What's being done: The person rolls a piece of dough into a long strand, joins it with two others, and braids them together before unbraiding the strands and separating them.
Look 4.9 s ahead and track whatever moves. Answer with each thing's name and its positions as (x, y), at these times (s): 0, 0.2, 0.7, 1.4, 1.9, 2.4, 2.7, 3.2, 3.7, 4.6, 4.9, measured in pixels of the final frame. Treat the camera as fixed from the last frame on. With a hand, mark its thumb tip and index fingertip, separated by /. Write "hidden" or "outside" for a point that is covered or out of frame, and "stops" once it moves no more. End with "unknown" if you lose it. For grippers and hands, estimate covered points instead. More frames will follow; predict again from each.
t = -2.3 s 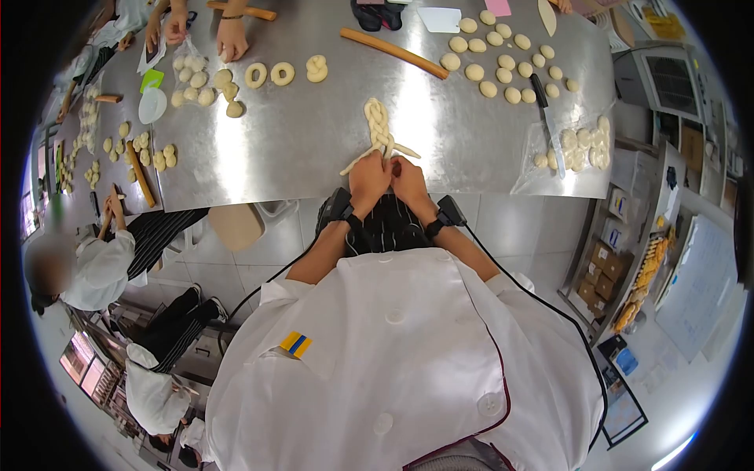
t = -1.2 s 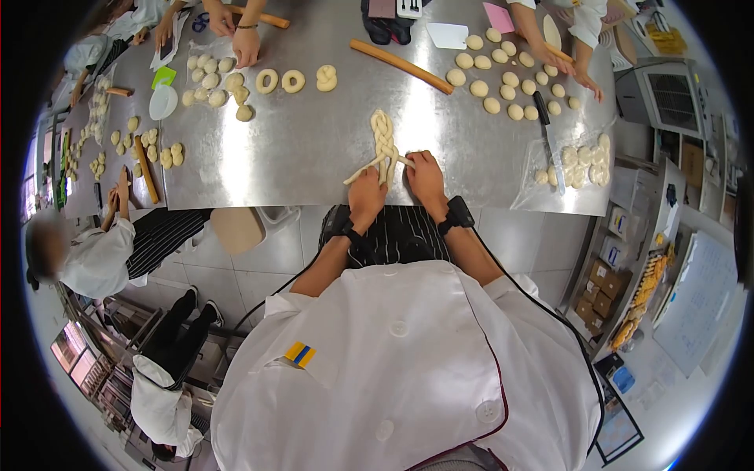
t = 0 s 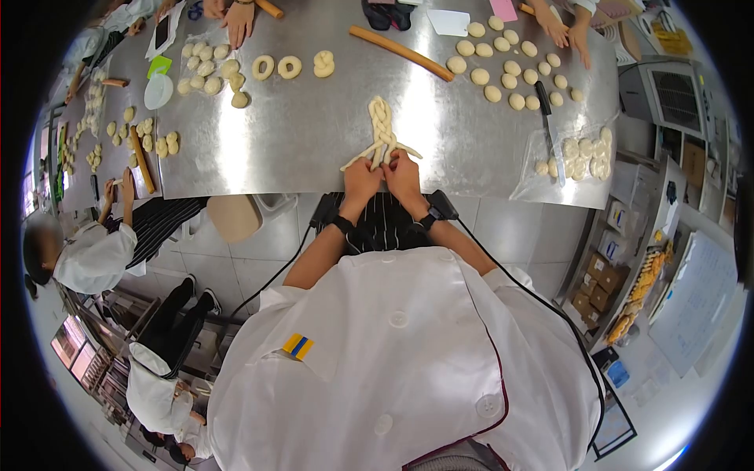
left hand: (377, 169)/(371, 167) (382, 168)/(380, 167) (383, 167)/(375, 157) (378, 169)/(374, 159) (382, 159)/(380, 152) (376, 161)/(372, 154) (375, 165)/(373, 157) (370, 164)/(366, 149) (358, 163)/(358, 150) (379, 176)/(384, 174) (369, 168)/(360, 153)
right hand: (383, 164)/(390, 156) (383, 164)/(387, 155) (389, 158)/(392, 160) (400, 163)/(404, 157) (385, 150)/(393, 148) (389, 151)/(394, 150) (390, 155)/(395, 152) (396, 157)/(399, 150) (368, 161)/(378, 169) (370, 160)/(374, 163) (375, 164)/(381, 163)

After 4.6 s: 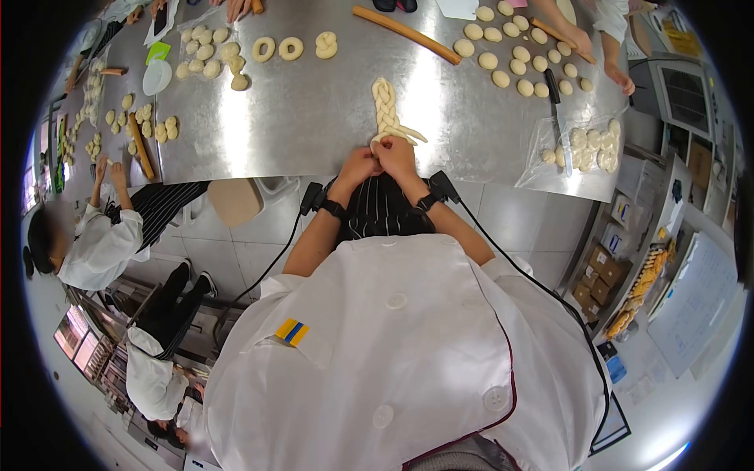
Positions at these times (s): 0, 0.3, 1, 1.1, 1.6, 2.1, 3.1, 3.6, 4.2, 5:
left hand: (382, 160)/(387, 158) (372, 151)/(363, 136) (378, 144)/(377, 137) (377, 143)/(375, 135) (403, 137)/(402, 145) (402, 136)/(405, 144) (390, 149)/(379, 140) (396, 146)/(391, 140) (391, 152)/(388, 145) (382, 167)/(374, 158)
right hand: (372, 143)/(377, 146) (378, 148)/(385, 146) (391, 149)/(396, 142) (395, 146)/(402, 138) (420, 138)/(419, 129) (415, 136)/(414, 132) (396, 141)/(403, 137) (402, 142)/(407, 132) (406, 143)/(407, 134) (392, 144)/(399, 149)

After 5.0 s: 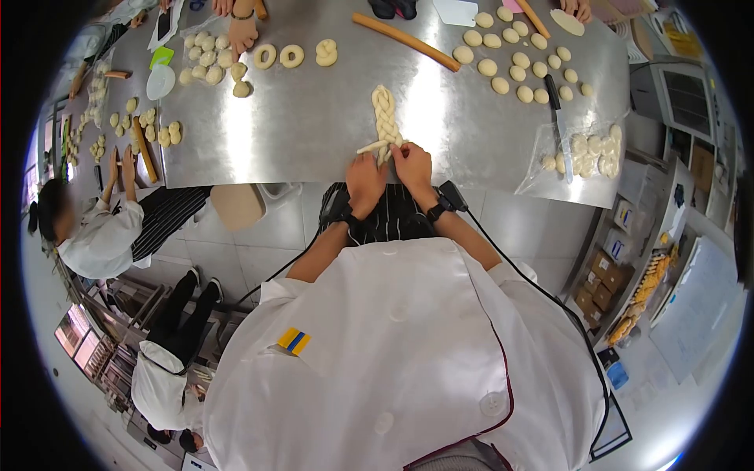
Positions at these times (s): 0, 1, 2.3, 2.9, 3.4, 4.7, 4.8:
left hand: (382, 168)/(374, 160) (386, 151)/(378, 144) (391, 151)/(385, 147) (373, 147)/(375, 136) (373, 148)/(373, 137) (377, 150)/(377, 146) (376, 153)/(376, 147)

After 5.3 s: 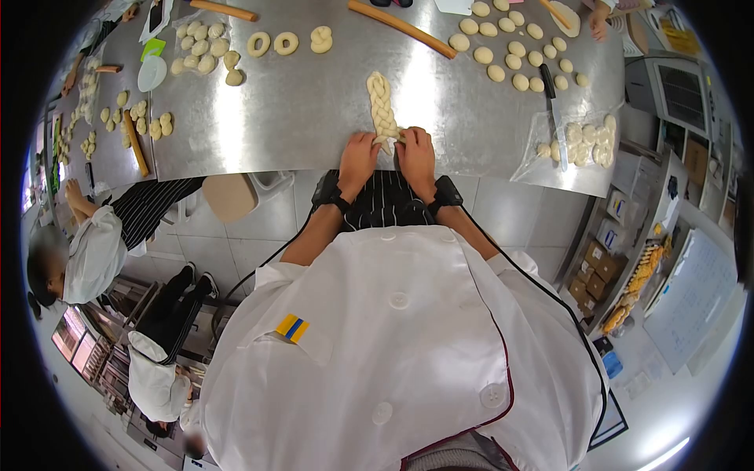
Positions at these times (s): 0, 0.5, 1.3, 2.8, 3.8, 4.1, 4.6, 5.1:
left hand: (378, 144)/(376, 136) (372, 144)/(371, 139) (375, 142)/(375, 135) (368, 90)/(371, 78) (359, 134)/(356, 127) (381, 143)/(376, 134) (375, 145)/(374, 140) (375, 147)/(373, 140)
right hand: (398, 145)/(402, 131) (395, 141)/(397, 131) (400, 140)/(400, 126) (387, 90)/(384, 78) (394, 151)/(404, 132) (395, 145)/(400, 129) (399, 147)/(397, 137) (398, 150)/(399, 139)

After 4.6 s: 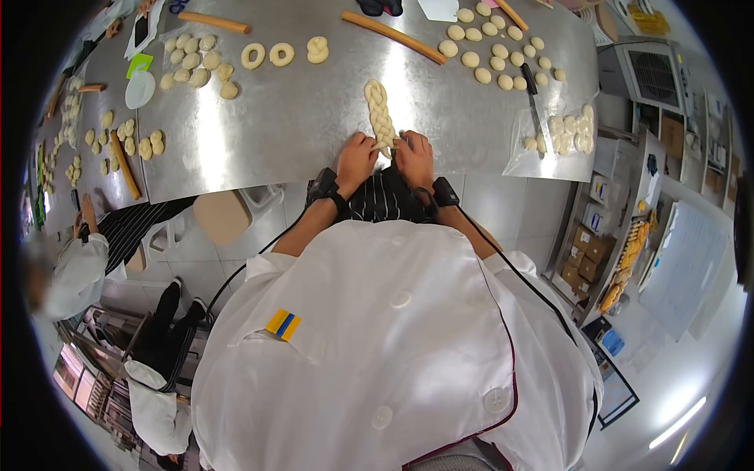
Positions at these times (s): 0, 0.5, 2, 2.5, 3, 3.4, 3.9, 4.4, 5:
braided dough strands: (379, 118) (379, 117) (368, 107) (361, 99) (360, 96) (362, 72) (356, 75) (365, 79) (385, 116)
left hand: (376, 151)/(374, 146) (376, 153)/(373, 146) (346, 88)/(354, 84) (364, 99)/(357, 68) (364, 98)/(361, 72) (362, 73)/(353, 57) (365, 73)/(365, 52) (355, 71)/(365, 55) (370, 94)/(398, 99)
right hand: (399, 151)/(397, 142) (398, 154)/(398, 144) (380, 107)/(380, 98) (355, 134)/(357, 115) (367, 98)/(366, 91) (374, 80)/(375, 69) (371, 75)/(365, 57) (373, 81)/(368, 70) (389, 84)/(386, 89)

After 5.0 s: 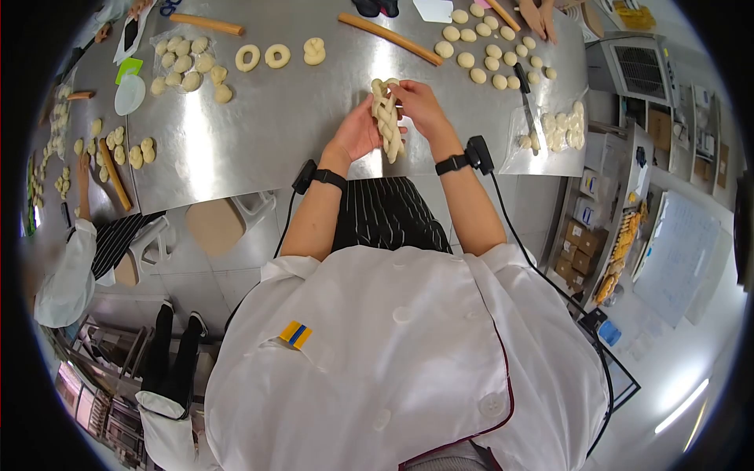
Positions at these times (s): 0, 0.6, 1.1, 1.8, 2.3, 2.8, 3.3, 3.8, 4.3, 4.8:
braided dough strands: (386, 118) (377, 133) (373, 130) (371, 127) (371, 129) (370, 125) (371, 125) (371, 123) stops
left hand: (371, 95)/(399, 101) (380, 152)/(386, 138) (371, 145)/(376, 131) (372, 145)/(367, 133) (365, 149)/(365, 142) (359, 152)/(356, 142) (375, 155)/(376, 148) (360, 148)/(353, 136) (340, 135)/(339, 128) (356, 140)/(353, 134)
right hand: (390, 85)/(386, 90) (376, 157)/(384, 142) (396, 143)/(388, 126) (378, 149)/(378, 148) (378, 146)/(376, 143) (371, 153)/(380, 143) (395, 130)/(392, 126) (392, 144)/(395, 130) (357, 155)/(362, 145) (365, 149)/(374, 142)

